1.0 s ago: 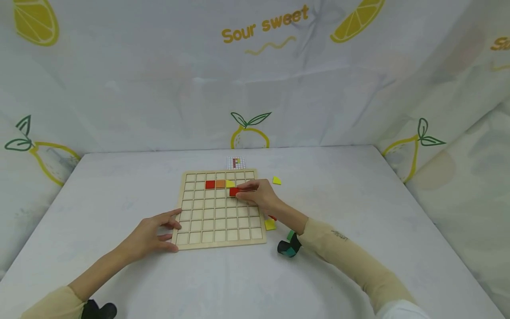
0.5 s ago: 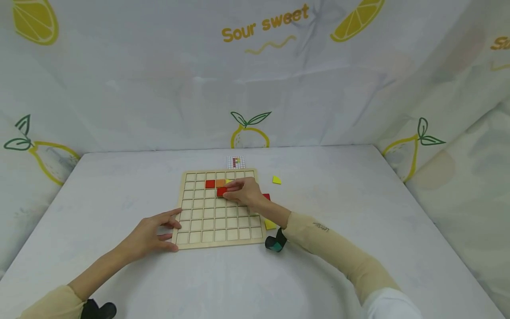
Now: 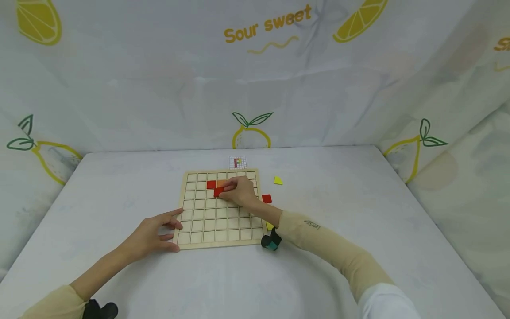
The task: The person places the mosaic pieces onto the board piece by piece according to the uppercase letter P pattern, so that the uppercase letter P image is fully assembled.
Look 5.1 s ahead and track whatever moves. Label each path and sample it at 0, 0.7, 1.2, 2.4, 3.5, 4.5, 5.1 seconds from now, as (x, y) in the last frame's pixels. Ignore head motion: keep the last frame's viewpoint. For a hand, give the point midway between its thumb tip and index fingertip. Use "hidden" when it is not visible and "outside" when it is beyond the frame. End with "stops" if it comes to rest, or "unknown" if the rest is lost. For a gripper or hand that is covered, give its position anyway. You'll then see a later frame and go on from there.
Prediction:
red square tile: (306, 234) (306, 234) (306, 234) (306, 234) (308, 233) (308, 215) (296, 207)
right hand: (226, 192) (224, 193) (222, 194) (276, 188) (312, 232) (316, 215) (305, 207)

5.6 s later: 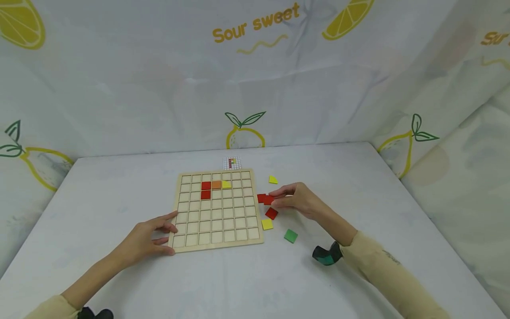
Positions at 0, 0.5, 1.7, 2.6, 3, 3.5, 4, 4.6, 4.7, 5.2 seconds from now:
red square tile: (269, 200) (252, 198) (213, 203) (206, 204) stops
right hand: (277, 200) (260, 198) (219, 203) (216, 205) (217, 202) (252, 191) (276, 194) (270, 196) (269, 196) (273, 193)

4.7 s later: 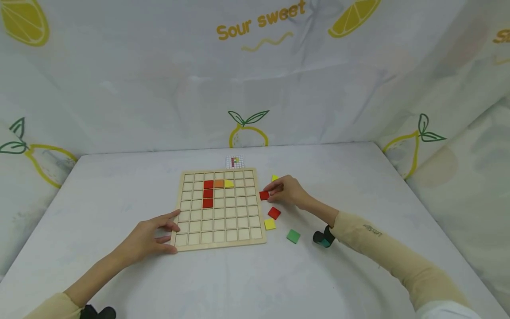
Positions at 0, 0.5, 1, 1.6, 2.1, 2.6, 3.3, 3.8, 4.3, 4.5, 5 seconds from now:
red square tile: (264, 195) (268, 192) (270, 193) (262, 199) (251, 201) (239, 204) (217, 212) (210, 212) stops
right hand: (272, 196) (276, 193) (279, 193) (270, 199) (258, 201) (246, 204) (224, 213) (218, 214) stops

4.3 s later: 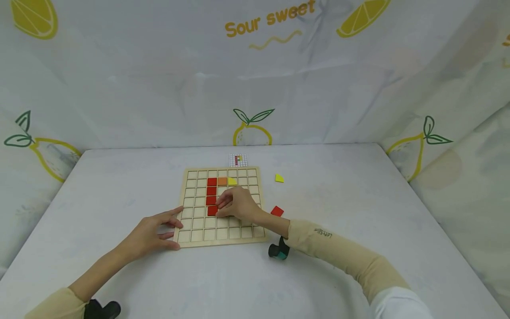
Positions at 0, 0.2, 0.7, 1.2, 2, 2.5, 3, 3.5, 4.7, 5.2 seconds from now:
red square tile: (277, 212) (277, 212) (277, 212) (277, 212) (277, 212) (275, 212) (274, 212) (274, 211) (276, 201) (276, 203)
right hand: (222, 212) (222, 211) (220, 213) (239, 201) (288, 200) (282, 199) (281, 201) (283, 203) stops

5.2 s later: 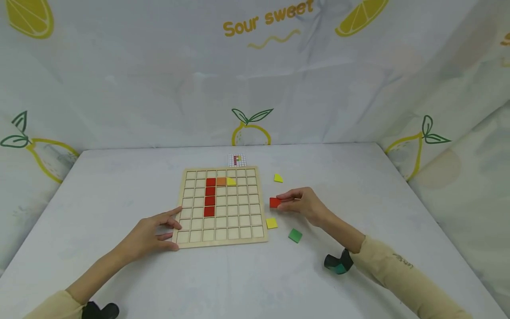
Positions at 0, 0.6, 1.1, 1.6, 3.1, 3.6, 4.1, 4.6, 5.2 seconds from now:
red square tile: (275, 203) (262, 210) (249, 212) (229, 217) (212, 222) stops
right hand: (284, 204) (271, 211) (257, 214) (236, 219) (222, 224) (221, 224) (221, 225) (242, 214) (290, 199)

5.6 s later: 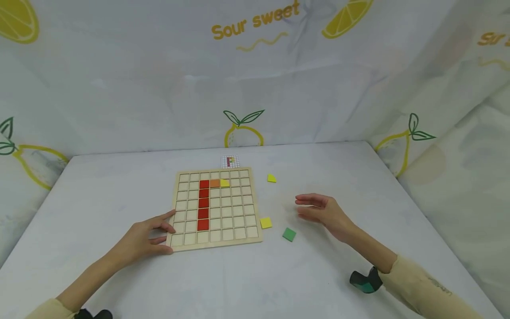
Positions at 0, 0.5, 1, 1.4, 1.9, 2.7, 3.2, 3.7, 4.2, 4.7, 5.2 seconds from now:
green square tile: (289, 234) (289, 234) (289, 234) (289, 232) (287, 230) (288, 221) (274, 217) (251, 206) (233, 202) (224, 200) (220, 201)
right hand: (304, 205) (306, 231) (301, 237) (300, 236) (298, 231) (298, 223) (284, 220) (260, 207) (243, 202) (233, 200) (228, 202)

